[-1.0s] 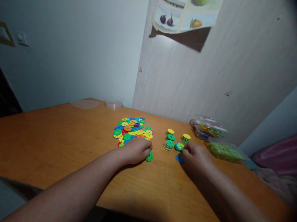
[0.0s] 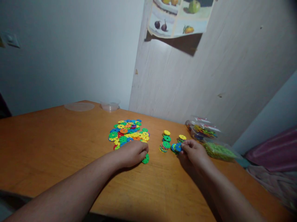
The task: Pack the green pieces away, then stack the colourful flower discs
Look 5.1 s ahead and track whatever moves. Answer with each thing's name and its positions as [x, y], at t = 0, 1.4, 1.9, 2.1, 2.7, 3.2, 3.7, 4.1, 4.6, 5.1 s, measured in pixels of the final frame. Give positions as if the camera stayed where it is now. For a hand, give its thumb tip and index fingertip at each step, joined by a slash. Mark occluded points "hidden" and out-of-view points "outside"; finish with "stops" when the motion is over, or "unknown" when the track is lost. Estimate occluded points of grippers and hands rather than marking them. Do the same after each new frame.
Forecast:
green flower disc: [146, 159] [146, 159] [146, 159] [146, 159] [156, 163] [156, 163] [157, 164] [158, 164] [162, 164] hidden
yellow flower disc: hidden hidden hidden hidden hidden hidden hidden [138, 138] [156, 159] [160, 164]
left hand: [145, 154]/[145, 157] [145, 154]/[144, 157] [149, 156]/[149, 158] [147, 151]/[149, 153] [132, 138]/[136, 135] [137, 146]/[138, 144] [134, 143]/[139, 144] [134, 137]/[141, 134] [155, 156]/[157, 143] [138, 142]/[138, 141]
right hand: [180, 145]/[183, 148] [179, 153]/[174, 153] [169, 155]/[166, 154] [163, 161]/[159, 160] [159, 162]/[157, 164] [158, 161]/[156, 164] [159, 160]/[157, 164] [159, 159]/[157, 161] [157, 164]/[153, 153] [160, 166]/[161, 165]

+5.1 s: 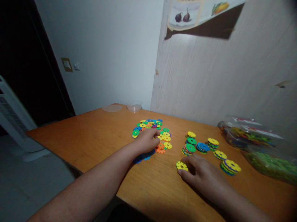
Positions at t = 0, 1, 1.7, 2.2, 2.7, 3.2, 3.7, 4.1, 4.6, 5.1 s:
orange flower disc: [160, 146] [177, 158] [181, 165] [179, 167] [179, 167] hidden hidden hidden hidden hidden
yellow flower disc: [168, 146] [168, 146] [168, 146] [171, 144] [181, 159] [181, 165] [179, 164] [179, 164] [179, 164] hidden
green flower disc: hidden hidden hidden hidden hidden [163, 146] [169, 147] [174, 149] [186, 159] [182, 165]
left hand: [158, 140]/[158, 139] [176, 158]/[174, 150] [170, 149]/[164, 144] [167, 145]/[166, 145] [178, 154]/[175, 156] [163, 150]/[159, 147] [166, 145]/[160, 146] [174, 142]/[166, 150] [173, 143]/[169, 149] [161, 153]/[161, 147]
right hand: [182, 168]/[183, 168] [179, 167]/[176, 155] [182, 170]/[183, 167] [183, 163]/[182, 154] [184, 166]/[180, 157] [182, 170]/[183, 166] [183, 163]/[182, 159] [182, 164]/[180, 150] [185, 165]/[183, 154] [181, 171]/[182, 159]

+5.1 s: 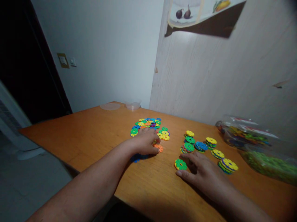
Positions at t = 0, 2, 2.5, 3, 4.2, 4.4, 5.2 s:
green flower disc: hidden hidden hidden hidden [184, 163] [182, 166] [180, 168]
left hand: [160, 151]/[160, 146] [153, 146]/[149, 131] [151, 137]/[155, 136] [154, 143]/[153, 142] [163, 144]/[168, 142] [155, 139]/[159, 137] [156, 136]/[157, 139]
right hand: [180, 170]/[180, 158] [182, 163]/[180, 158] [184, 159]/[181, 154] [186, 156]/[182, 152] [181, 163]/[182, 162] [181, 166]/[184, 165] [184, 157]/[182, 150]

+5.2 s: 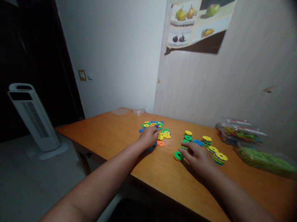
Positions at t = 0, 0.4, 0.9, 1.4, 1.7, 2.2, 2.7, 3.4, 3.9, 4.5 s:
yellow flower disc: hidden [177, 147] [179, 154] [178, 155] [178, 155] [178, 155] [178, 155] hidden hidden hidden
blue flower disc: hidden hidden hidden [155, 143] [155, 143] [164, 145] [178, 148] [180, 153] [179, 155] [177, 155]
yellow flower disc: hidden hidden hidden hidden hidden hidden hidden hidden [156, 141] [162, 142]
left hand: [159, 134]/[160, 136] [174, 148]/[175, 140] [162, 136]/[163, 134] [153, 142]/[152, 143] [154, 135]/[152, 138] [160, 139]/[158, 142] [174, 149]/[177, 149] [164, 141]/[166, 141] [151, 138]/[153, 137] [156, 141]/[154, 141]
right hand: [182, 150]/[181, 145] [177, 153]/[177, 145] [180, 157]/[184, 158] [180, 152]/[181, 148] [181, 150]/[181, 148] [180, 150]/[180, 147] [181, 147]/[178, 153] [179, 157]/[179, 155] [179, 158]/[180, 154] [181, 151]/[182, 151]

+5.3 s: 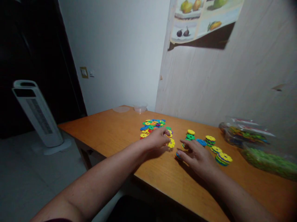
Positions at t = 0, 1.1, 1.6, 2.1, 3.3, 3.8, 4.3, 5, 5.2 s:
yellow flower disc: [171, 143] [179, 153] hidden hidden hidden hidden hidden hidden hidden
blue flower disc: hidden [156, 141] [178, 149] [181, 153] [179, 152] hidden hidden hidden hidden
orange flower disc: hidden hidden hidden hidden [176, 144] [181, 152] stops
left hand: [167, 141]/[168, 138] [158, 143]/[154, 140] [173, 147]/[174, 141] [158, 137]/[160, 138] [171, 143]/[171, 139] [166, 141]/[167, 141] [164, 145]/[161, 143] [164, 141]/[161, 139] [164, 135]/[161, 137]
right hand: [180, 152]/[180, 143] [181, 152]/[183, 148] [179, 155]/[178, 147] [181, 156]/[185, 155] [181, 154]/[180, 144] [182, 155]/[183, 151] [181, 156]/[184, 153] [185, 146]/[185, 147] [186, 145]/[186, 147]

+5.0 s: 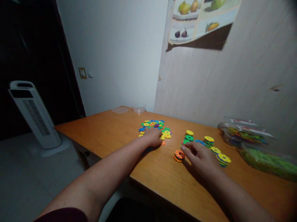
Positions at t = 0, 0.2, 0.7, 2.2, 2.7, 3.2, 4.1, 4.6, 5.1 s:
yellow flower disc: hidden hidden [179, 145] [178, 154] [178, 154] hidden hidden hidden hidden
yellow flower disc: hidden hidden hidden hidden [181, 148] [181, 154] [186, 154] [197, 152] [199, 148]
left hand: [163, 142]/[160, 140] [162, 136]/[160, 138] [176, 141]/[177, 140] [163, 135]/[160, 138] [180, 143]/[179, 141] [170, 147]/[173, 146] [178, 154]/[179, 150] [175, 153]/[179, 150] [175, 154]/[179, 153]
right hand: [183, 147]/[183, 148] [184, 146]/[185, 148] [181, 153]/[181, 144] [186, 147]/[185, 148] [181, 153]/[181, 145] [179, 160]/[182, 150] [184, 157]/[190, 162] [193, 153]/[201, 160] [194, 151]/[200, 155]

